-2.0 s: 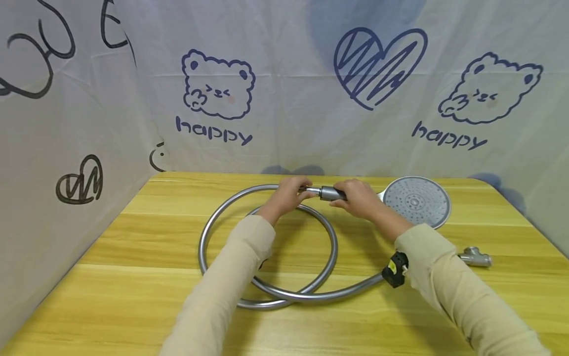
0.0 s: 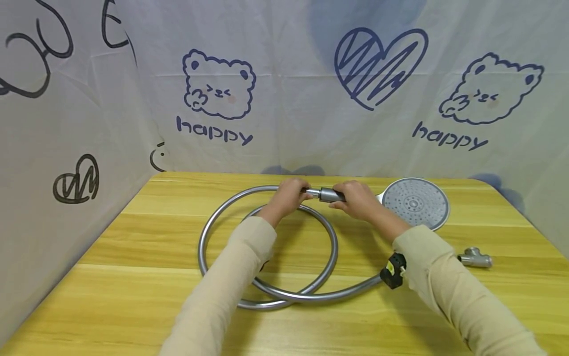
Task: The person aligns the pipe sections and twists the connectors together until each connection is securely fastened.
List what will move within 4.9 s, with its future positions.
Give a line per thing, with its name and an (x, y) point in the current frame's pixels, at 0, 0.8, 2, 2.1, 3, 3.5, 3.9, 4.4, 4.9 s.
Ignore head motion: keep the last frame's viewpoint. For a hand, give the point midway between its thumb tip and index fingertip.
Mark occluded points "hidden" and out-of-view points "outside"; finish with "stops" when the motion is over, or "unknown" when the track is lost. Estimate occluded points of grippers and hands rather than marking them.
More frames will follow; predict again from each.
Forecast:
gray handheld shower head: (397, 202) (397, 202) (396, 200) (397, 200) (385, 201) (379, 201) stops
left hand: (310, 192) (308, 194) (307, 195) (307, 195) (281, 199) (275, 199) (275, 200) unknown

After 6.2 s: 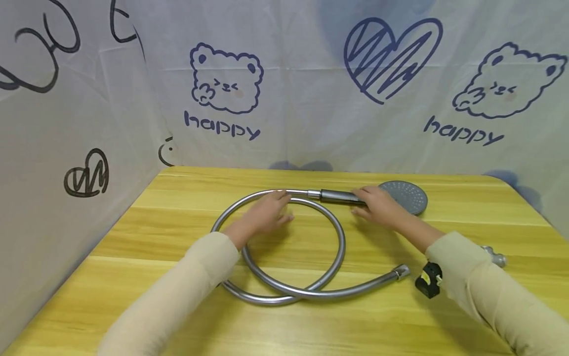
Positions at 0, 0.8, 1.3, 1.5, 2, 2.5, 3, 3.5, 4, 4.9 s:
left hand: (290, 204) (306, 233) (322, 250) (332, 259) (336, 282) (331, 285) (326, 282) (318, 281) (308, 278) (335, 278)
right hand: (346, 200) (373, 218) (397, 227) (407, 230) (426, 239) (439, 245) (445, 247) (450, 249) (457, 251) (482, 254)

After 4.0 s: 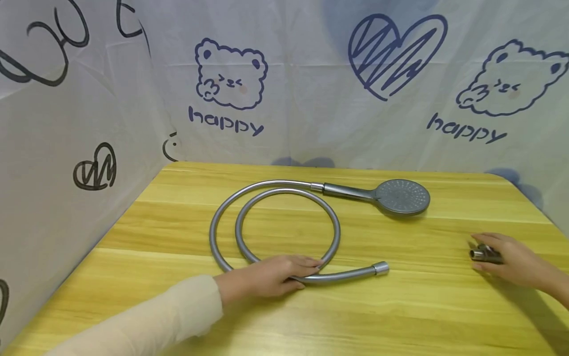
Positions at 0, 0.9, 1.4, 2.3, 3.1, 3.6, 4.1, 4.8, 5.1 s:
metal T-shaped valve connector: (486, 255) (488, 254) (488, 255) (483, 256) (462, 252) (440, 254) (425, 255) (410, 250) (405, 253)
left hand: (310, 272) (337, 272) (362, 264) (367, 274) stops
right hand: (457, 248) (482, 251) (481, 252) (479, 257) (459, 258) (438, 257) (424, 257) (409, 259) (405, 262)

